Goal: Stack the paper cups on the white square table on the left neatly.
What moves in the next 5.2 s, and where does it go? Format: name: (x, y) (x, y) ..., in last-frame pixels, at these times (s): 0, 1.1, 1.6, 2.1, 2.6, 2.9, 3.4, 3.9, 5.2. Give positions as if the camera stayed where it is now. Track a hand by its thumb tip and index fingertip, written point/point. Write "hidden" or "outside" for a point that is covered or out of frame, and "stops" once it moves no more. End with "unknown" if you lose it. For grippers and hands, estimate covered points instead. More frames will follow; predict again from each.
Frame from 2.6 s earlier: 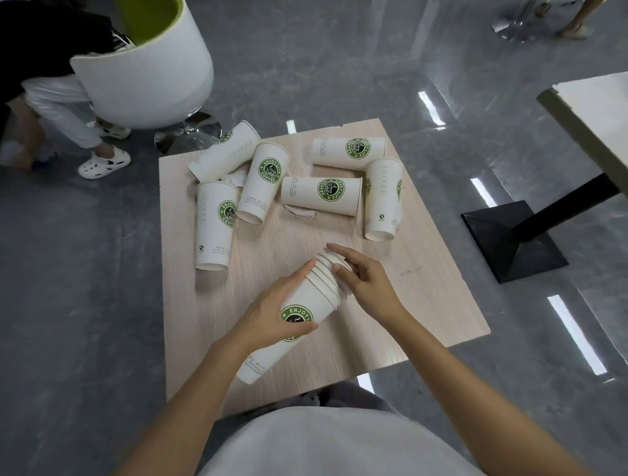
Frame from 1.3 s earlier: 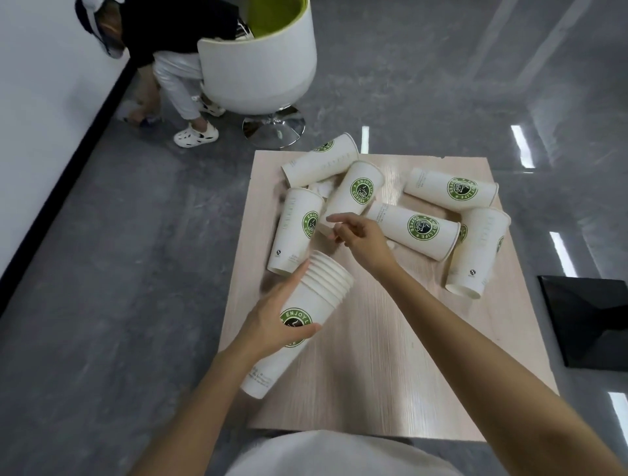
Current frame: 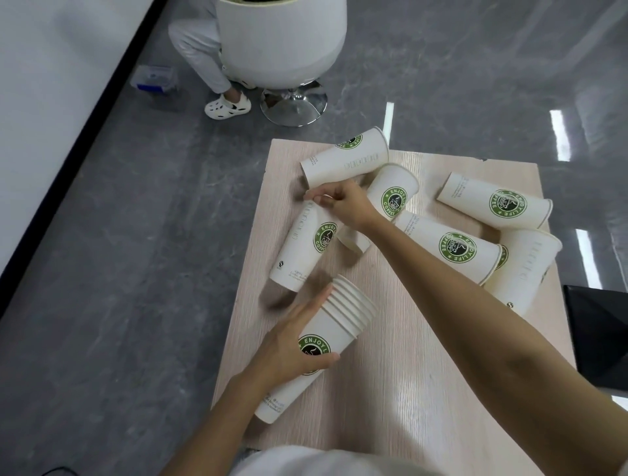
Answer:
stack of white paper cups: (314, 348) (284, 382) (287, 389) (296, 390) (304, 370) (306, 344) (303, 304) (292, 277) (276, 282)
white paper cup with green logo: (305, 243) (370, 280) (352, 310) (349, 319) (353, 304) (353, 280) hidden hidden hidden
left hand: (341, 357)/(330, 283) (307, 386)/(300, 313) (314, 394)/(307, 316) (325, 393)/(316, 318) (334, 383)/(326, 300) (337, 353)/(330, 275) (325, 313)/(315, 240) (315, 286)/(303, 216) (298, 290)/(287, 222)
right hand: (315, 199)/(306, 198) (407, 236)/(394, 229) (360, 281)/(349, 269) (347, 308)/(336, 289) (353, 303)/(345, 281) (356, 280)/(349, 263) (380, 220)/(370, 213) (406, 179)/(396, 175) (410, 165)/(398, 158)

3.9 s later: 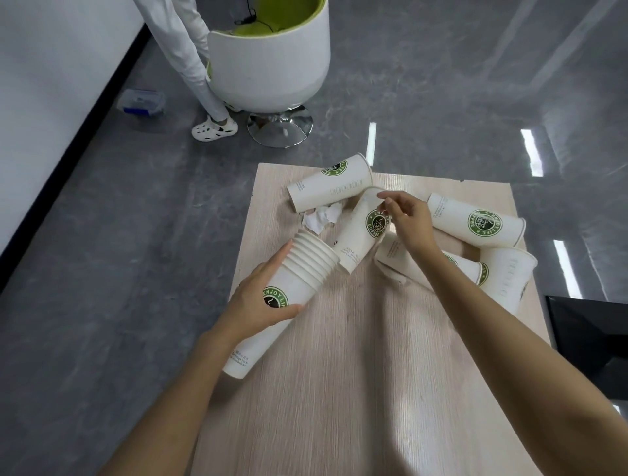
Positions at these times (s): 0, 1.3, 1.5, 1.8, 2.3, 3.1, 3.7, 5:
stack of white paper cups: (281, 301) (265, 306) (264, 319) (272, 332) (280, 343) (292, 340) (295, 317) (288, 281)
white paper cup with green logo: (363, 228) (364, 226) (366, 225) (355, 241) (339, 267) (341, 267) hidden hidden
left hand: (304, 310)/(290, 240) (287, 314)/(275, 246) (286, 325)/(277, 256) (295, 339)/(288, 267) (305, 351)/(298, 275) (320, 353)/(309, 274) (322, 322)/(312, 251) (308, 283)/(300, 224)
right hand: (388, 202)/(378, 198) (392, 189)/(380, 182) (401, 189)/(389, 182) (389, 210)/(375, 203) (347, 256)/(336, 243) (337, 276)/(329, 256) (341, 244)/(333, 230) (365, 180)/(359, 166)

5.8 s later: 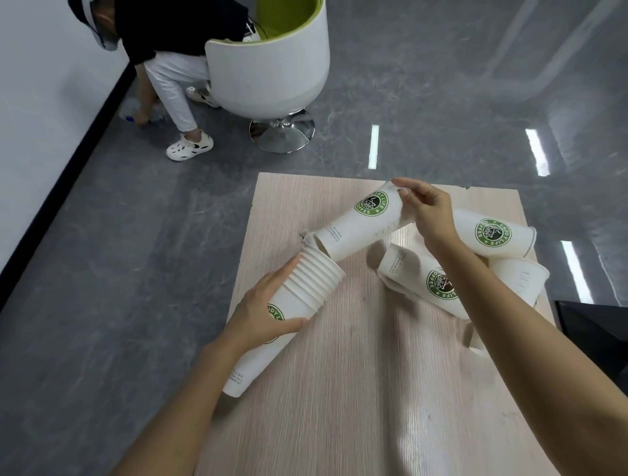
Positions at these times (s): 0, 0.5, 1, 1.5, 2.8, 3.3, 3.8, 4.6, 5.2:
stack of white paper cups: (283, 319) (284, 343) (294, 359) (290, 378) (357, 372) (351, 364) (330, 358) (311, 384) (321, 398)
white paper cup with green logo: (361, 222) (348, 252) (347, 283) (346, 302) hidden hidden hidden hidden hidden
white paper cup with green logo: (427, 280) (427, 280) (427, 280) (427, 280) (431, 280) (425, 277) (422, 274) (393, 301) (384, 305)
left hand: (308, 323)/(299, 253) (314, 346)/(306, 269) (323, 370)/(314, 287) (321, 382)/(312, 297) (391, 382)/(392, 297) (380, 372)/(381, 291) (356, 366)/(354, 287) (338, 391)/(346, 311) (354, 411)/(353, 320)
right hand: (402, 193)/(395, 183) (373, 229)/(362, 213) (346, 271)/(331, 259) (340, 304)/(329, 283) (506, 306)/(497, 293) (464, 293)/(469, 272) (467, 290)/(462, 271) (429, 286)/(420, 268) (393, 308)/(381, 289)

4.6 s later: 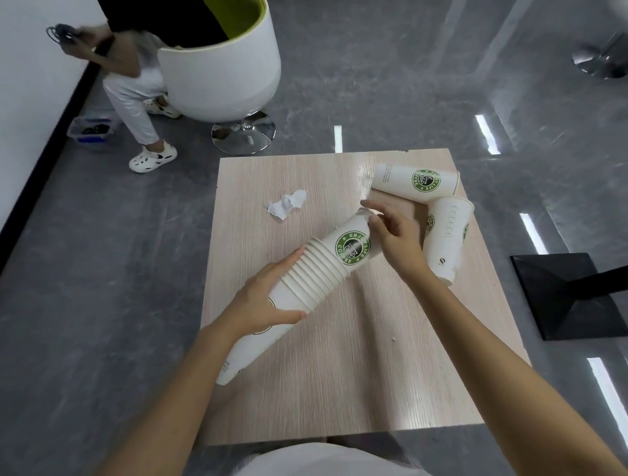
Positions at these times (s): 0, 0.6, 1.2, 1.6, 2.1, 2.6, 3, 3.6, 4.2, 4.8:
stack of white paper cups: (281, 310) (289, 315) (297, 319) (312, 307) (334, 289) (350, 280) (350, 279) (332, 293) (322, 315) (323, 318)
white paper cup with green logo: (446, 238) (446, 238) (446, 238) (446, 238) (446, 238) (444, 240) (440, 251) (429, 251) (406, 237) (379, 255)
left hand: (306, 315)/(303, 245) (317, 321)/(308, 250) (328, 320)/(318, 249) (344, 307)/(334, 238) (360, 291)/(353, 223) (376, 283)/(370, 219) (379, 283)/(371, 219) (362, 295)/(356, 230) (351, 324)/(354, 251) (349, 328)/(356, 255)
right hand: (370, 218)/(361, 205) (340, 235)/(329, 223) (339, 253)/(330, 236) (353, 243)/(342, 228) (406, 218)/(396, 211) (466, 199)/(459, 190) (454, 214)/(447, 208) (466, 215)/(452, 209) (448, 210)/(436, 198) (397, 250)/(381, 238)

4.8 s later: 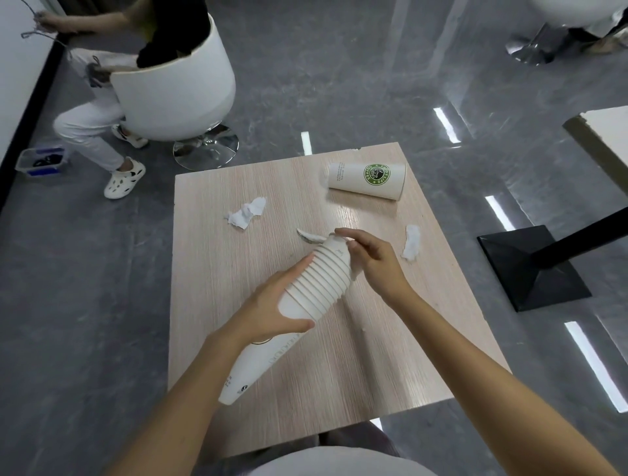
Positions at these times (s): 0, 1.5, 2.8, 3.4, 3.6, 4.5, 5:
stack of white paper cups: (286, 319) (307, 280) (288, 284) (286, 298) (285, 301) (214, 247) (185, 198)
white paper cup with green logo: (367, 180) (369, 179) (362, 209) (328, 229) (323, 228) hidden hidden
left hand: (314, 324)/(311, 253) (334, 277)/(325, 216) (314, 283)/(305, 219) (315, 298)/(303, 231) (317, 298)/(301, 231) (237, 241)/(182, 194) (206, 210)/(158, 177)
right hand: (350, 243)/(335, 234) (411, 188)/(408, 175) (394, 183)/(381, 174) (335, 218)/(321, 211) (328, 226)/(316, 214) (212, 233)/(234, 171) (185, 199)/(188, 139)

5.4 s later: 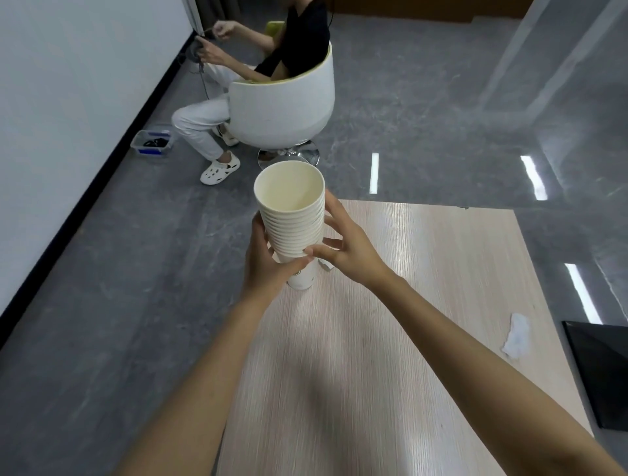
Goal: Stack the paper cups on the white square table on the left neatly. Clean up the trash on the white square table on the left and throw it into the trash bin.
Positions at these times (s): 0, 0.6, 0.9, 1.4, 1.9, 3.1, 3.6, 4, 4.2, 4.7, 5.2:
crumpled white tissue: (326, 263) (326, 263) (326, 263) (329, 257) (327, 257) (461, 353) (506, 342) (513, 326) (510, 326) (550, 325) (576, 335)
twisted white tissue strip: (406, 299) (406, 299) (406, 299) (406, 299) (406, 299) (406, 299) (422, 307) (422, 306) (433, 314) (520, 331) (556, 351)
flat white tissue scrap: (516, 336) (516, 336) (516, 336) (516, 336) (516, 336) (516, 336) (516, 336) (516, 336) (516, 336) (516, 336) (528, 331)
left hand: (316, 259)/(275, 210) (294, 291)/(273, 268) (320, 338)/(323, 314) (319, 341)/(327, 314) (319, 343)/(327, 315) (358, 356)/(362, 334) (400, 320)/(402, 301) (405, 318)/(406, 304) (412, 320)/(413, 311) (487, 333)/(491, 328) (531, 355)/(518, 333)
right hand: (304, 244)/(320, 185) (356, 247)/(353, 228) (351, 264)/(347, 252) (328, 265)/(330, 245) (338, 257)/(333, 252) (473, 358)/(470, 353) (520, 346)/(517, 345) (528, 329)/(526, 327) (525, 328)/(522, 325) (564, 326)/(561, 324) (590, 339)/(587, 337)

